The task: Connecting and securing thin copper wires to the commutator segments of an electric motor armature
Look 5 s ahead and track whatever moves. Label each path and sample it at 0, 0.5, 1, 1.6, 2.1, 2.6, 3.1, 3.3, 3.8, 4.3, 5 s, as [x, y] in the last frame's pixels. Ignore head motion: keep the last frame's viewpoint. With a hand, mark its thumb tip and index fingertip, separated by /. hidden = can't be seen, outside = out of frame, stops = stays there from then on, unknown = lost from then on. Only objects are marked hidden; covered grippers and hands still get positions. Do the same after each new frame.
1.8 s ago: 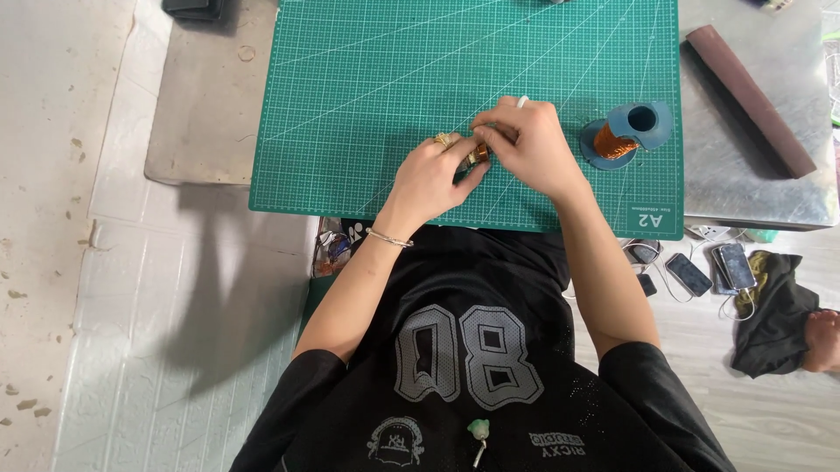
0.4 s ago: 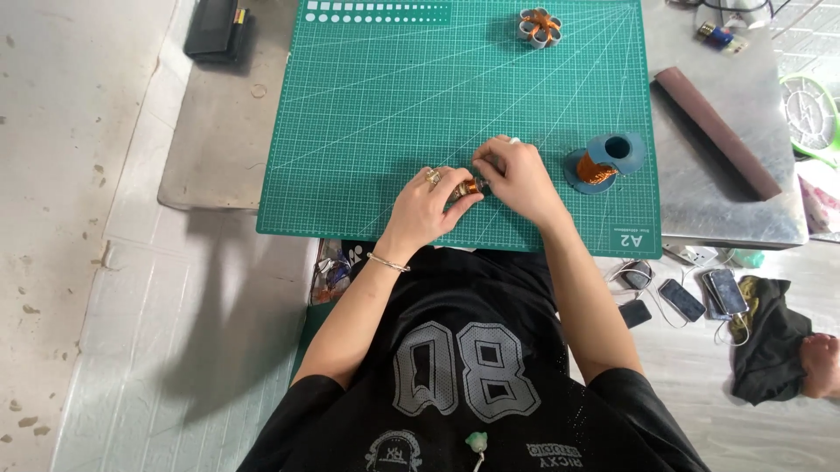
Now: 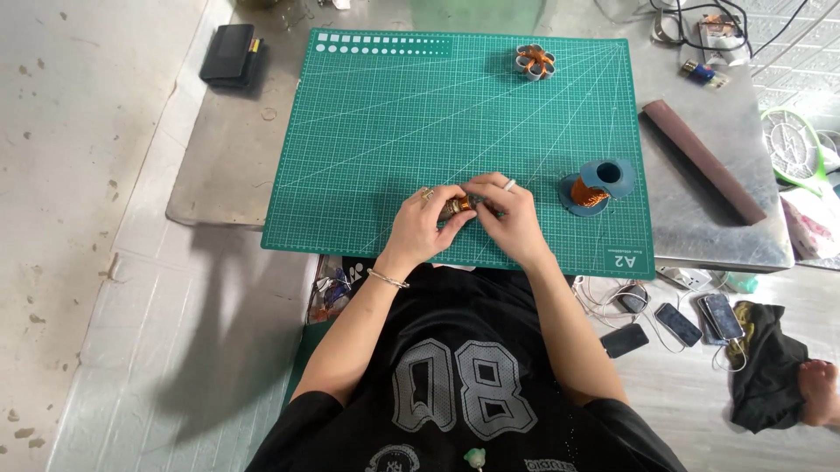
electric motor armature: [455, 206] [447, 204] [445, 200] [449, 180] [447, 181] [457, 190] [459, 196] [460, 197] [462, 197] [464, 201] [466, 205]
left hand: [473, 212]/[463, 195] [466, 209]/[456, 195] [464, 201]/[455, 188] [471, 179]/[459, 172] [460, 182]/[456, 169] [468, 197]/[461, 182] [471, 202]/[464, 188] [471, 202]/[464, 192] [471, 200]/[466, 190] [472, 206]/[470, 192] [474, 209]/[468, 196]
right hand: [479, 204]/[462, 190] [470, 198]/[458, 193] [470, 198]/[463, 199] [477, 189]/[473, 190] [477, 189]/[471, 190] [476, 190]/[470, 190] [474, 180]/[471, 185] stops

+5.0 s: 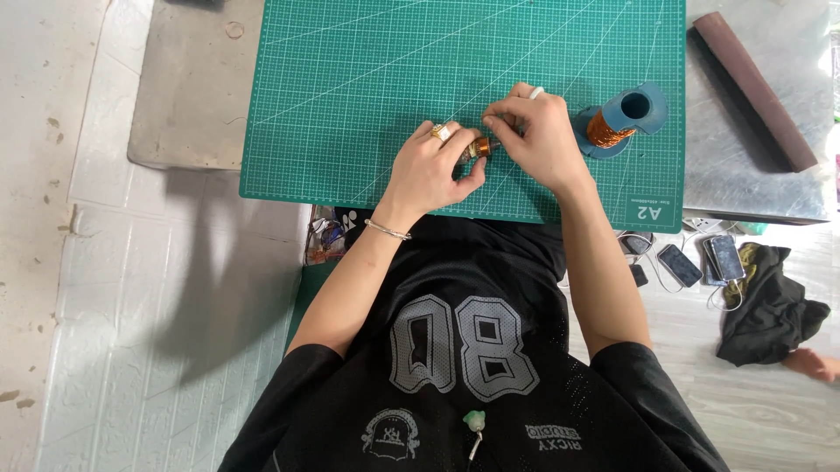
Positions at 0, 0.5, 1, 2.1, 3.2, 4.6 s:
right hand: [486, 117]/[484, 121] [491, 130]/[488, 124] [477, 137]/[477, 121] [484, 145]/[485, 130] [487, 145]/[488, 133] [489, 139]/[491, 131]

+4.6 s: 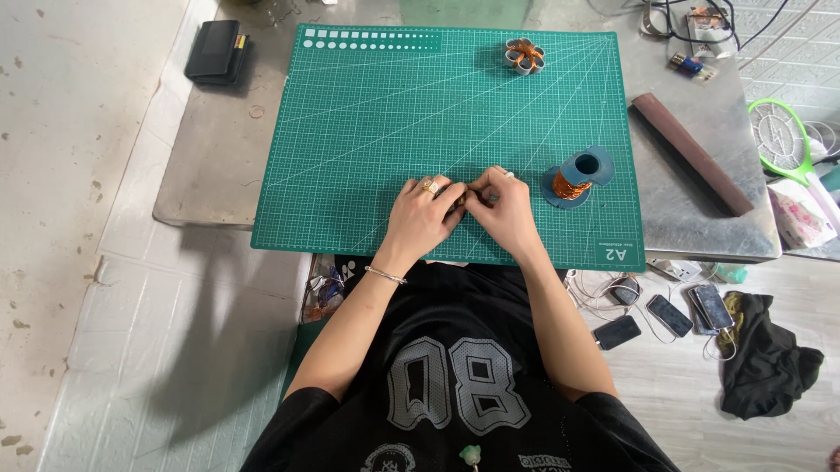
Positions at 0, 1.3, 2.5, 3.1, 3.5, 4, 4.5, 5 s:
electric motor armature: [459, 201] [460, 200] [460, 198] [450, 190] [450, 182] [453, 189] [458, 182] [461, 184]
left hand: [463, 204]/[464, 190] [463, 205]/[464, 191] [467, 204]/[466, 188] [467, 193]/[462, 179] [462, 178]/[465, 172] [453, 173]/[467, 167] [469, 184]/[469, 166] [479, 187]/[470, 168]

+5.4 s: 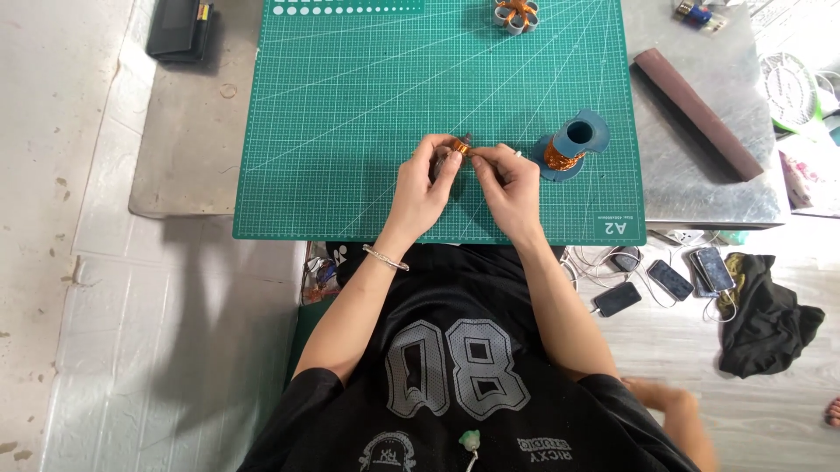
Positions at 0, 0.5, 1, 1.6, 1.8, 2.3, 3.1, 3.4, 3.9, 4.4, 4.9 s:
electric motor armature: [450, 156] [450, 162] [448, 165] [448, 175] [447, 177] [447, 178] [447, 177] [445, 178] [444, 175] stops
left hand: [458, 155]/[461, 146] [453, 149]/[462, 146] [453, 146]/[466, 149] [459, 153]/[470, 160] [459, 154]/[470, 161] [461, 156]/[469, 159] [460, 158]/[469, 161] [457, 155]/[470, 161] [452, 153]/[467, 159] [452, 153]/[460, 153] [466, 167]/[458, 150]
right hand: [477, 156]/[467, 154] [476, 158]/[467, 155] [472, 159]/[472, 137] [475, 160]/[467, 151] [475, 159]/[465, 149] [474, 161]/[465, 152] [471, 157]/[465, 152] [471, 158]/[463, 151] [471, 160]/[468, 164] [471, 163]/[468, 169] [480, 159]/[478, 139]

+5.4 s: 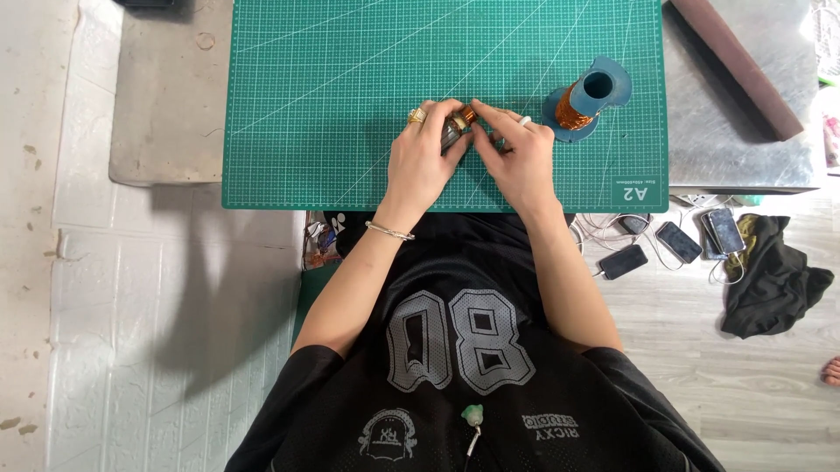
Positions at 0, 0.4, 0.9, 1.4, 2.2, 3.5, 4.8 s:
left hand: [470, 137]/[460, 109] [470, 137]/[461, 110] [470, 137]/[462, 111] [469, 138]/[462, 111] [468, 122]/[459, 103] [448, 104]/[463, 119] [450, 106]/[459, 128]
right hand: [479, 124]/[473, 105] [478, 126]/[471, 108] [477, 123]/[470, 108] [476, 120]/[472, 111] [486, 113]/[475, 110] [465, 111]/[466, 89] [460, 109]/[460, 102]

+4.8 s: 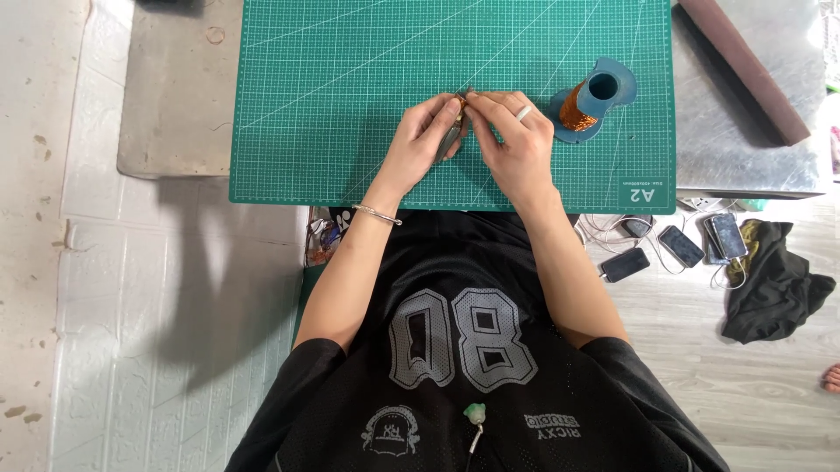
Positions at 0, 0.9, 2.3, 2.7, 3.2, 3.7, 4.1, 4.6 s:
left hand: [460, 103]/[467, 125] [451, 108]/[473, 105] [464, 130]/[459, 102] [467, 131]/[460, 105] stops
right hand: [470, 106]/[469, 99] [480, 109]/[476, 111] [470, 114]/[464, 92] [471, 117]/[468, 99] [471, 120]/[466, 102] [479, 117]/[466, 101] [470, 124]/[467, 99] [471, 121]/[467, 103]

